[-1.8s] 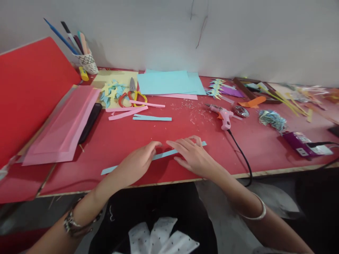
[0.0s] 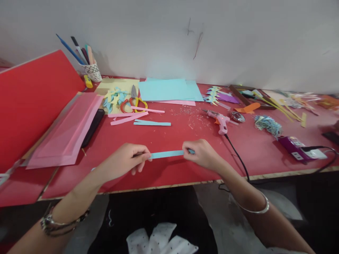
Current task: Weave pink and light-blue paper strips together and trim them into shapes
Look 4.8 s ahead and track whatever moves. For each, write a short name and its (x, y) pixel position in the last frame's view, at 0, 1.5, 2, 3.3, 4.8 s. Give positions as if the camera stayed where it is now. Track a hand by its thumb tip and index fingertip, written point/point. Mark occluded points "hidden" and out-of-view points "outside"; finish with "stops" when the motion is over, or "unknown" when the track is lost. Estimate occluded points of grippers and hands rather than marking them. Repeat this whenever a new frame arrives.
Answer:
long light-blue paper strip: (158, 155) (156, 156) (174, 146) (158, 153) (169, 155)
left hand: (151, 154)/(144, 165) (146, 151)/(144, 159) (109, 145)/(108, 155) (148, 151)/(138, 162) (125, 148)/(123, 158)
right hand: (188, 154)/(189, 157) (171, 154)/(176, 160) (195, 145)/(203, 151) (192, 148)/(190, 154) (191, 155)/(198, 164)

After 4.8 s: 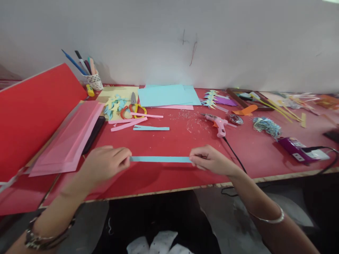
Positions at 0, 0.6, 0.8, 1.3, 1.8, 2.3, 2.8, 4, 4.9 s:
long light-blue paper strip: (167, 159) (164, 167) (166, 166) (162, 165) (145, 160) (165, 164) (168, 152) (156, 149) (175, 123)
left hand: (124, 154)/(122, 164) (162, 167)/(151, 173) (164, 165)/(153, 172) (157, 164)/(147, 172) (140, 160)/(131, 171) (161, 158)/(156, 166) (125, 146)/(122, 156) (146, 145)/(138, 156) (133, 123)/(133, 126)
right hand: (189, 158)/(196, 168) (173, 166)/(175, 172) (171, 165)/(169, 169) (189, 159)/(187, 167) (210, 145)/(207, 152) (165, 162)/(170, 166) (193, 149)/(203, 158) (201, 148)/(200, 152) (190, 134)/(194, 140)

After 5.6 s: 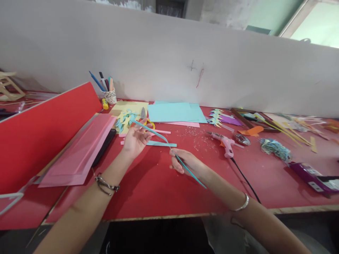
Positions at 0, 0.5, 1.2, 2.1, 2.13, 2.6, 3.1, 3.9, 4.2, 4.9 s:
long light-blue paper strip: (167, 143) (172, 175) (162, 193) (170, 194) (170, 194) (168, 191) (171, 189) (173, 187) (169, 184) (169, 181)
left hand: (140, 121)/(147, 120) (154, 132)/(158, 133) (174, 147)/(174, 159) (172, 143)/(168, 158) (173, 144)/(169, 158) (172, 147)/(172, 159) (176, 148)/(173, 161) (175, 148)/(174, 162) stops
right hand: (170, 149)/(173, 158) (169, 150)/(172, 155) (173, 145)/(175, 154) (171, 148)/(175, 157) (172, 147)/(175, 156) (171, 145)/(176, 157) (175, 144)/(178, 155) (177, 144)/(179, 154) (172, 147)/(174, 155) (177, 142)/(180, 155)

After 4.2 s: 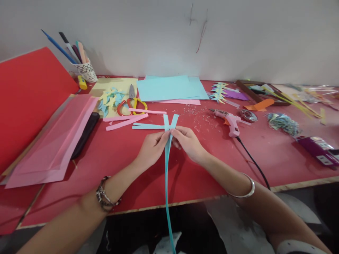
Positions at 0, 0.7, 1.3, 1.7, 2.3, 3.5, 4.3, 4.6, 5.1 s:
long light-blue paper strip: (167, 173) (166, 170) (164, 163) (165, 160) (165, 155) (171, 144) (166, 141) (167, 141) (169, 136)
left hand: (170, 132)/(170, 148) (171, 133)/(168, 148) (164, 129)/(160, 143) (171, 133)/(172, 147) (173, 130)/(171, 148) (169, 128)/(170, 144) (169, 127)/(169, 142) (171, 130)/(170, 146) (171, 129)/(170, 147)
right hand: (169, 130)/(171, 139) (174, 123)/(178, 138) (169, 130)/(173, 141) (170, 126)/(176, 141) (174, 122)/(179, 139) (172, 125)/(179, 139) (173, 125)/(179, 139) (169, 125)/(174, 139) (173, 123)/(179, 137)

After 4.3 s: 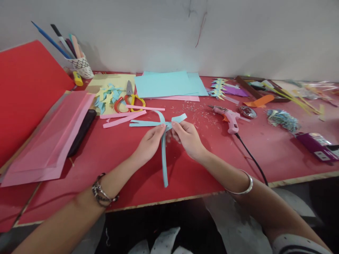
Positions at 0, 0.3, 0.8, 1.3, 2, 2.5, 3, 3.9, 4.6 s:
long light-blue paper strip: (164, 138) (165, 138) (167, 133) (161, 129) (161, 128) (166, 125) (165, 123) stops
right hand: (172, 121)/(177, 136) (167, 122)/(173, 136) (171, 120)/(178, 134) (165, 123)/(174, 139) (167, 122)/(174, 139) (166, 123)/(173, 139) (174, 117)/(177, 134) (165, 125)/(170, 136) (169, 129)/(173, 138)

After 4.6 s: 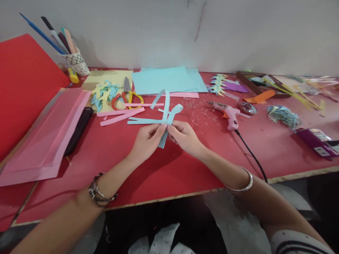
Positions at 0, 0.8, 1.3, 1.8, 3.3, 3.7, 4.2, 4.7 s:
long light-blue paper strip: (165, 119) (159, 118) (160, 119) (162, 119) (165, 114) (177, 136) (169, 119) (168, 138)
curled light-blue paper strip piece: hidden hidden hidden hidden (155, 114) (148, 116) stops
left hand: (165, 125)/(162, 138) (162, 125)/(155, 139) (163, 124)/(156, 140) (166, 126)/(161, 141) (165, 127)/(164, 138) (167, 164)/(160, 177) (150, 123)/(150, 137) (160, 141)/(157, 151)
right hand: (167, 126)/(171, 135) (165, 127)/(174, 137) (164, 126)/(172, 137) (168, 124)/(174, 135) (182, 111)/(181, 112) (177, 114)/(172, 115) (181, 116)/(183, 119) (167, 143)/(167, 140)

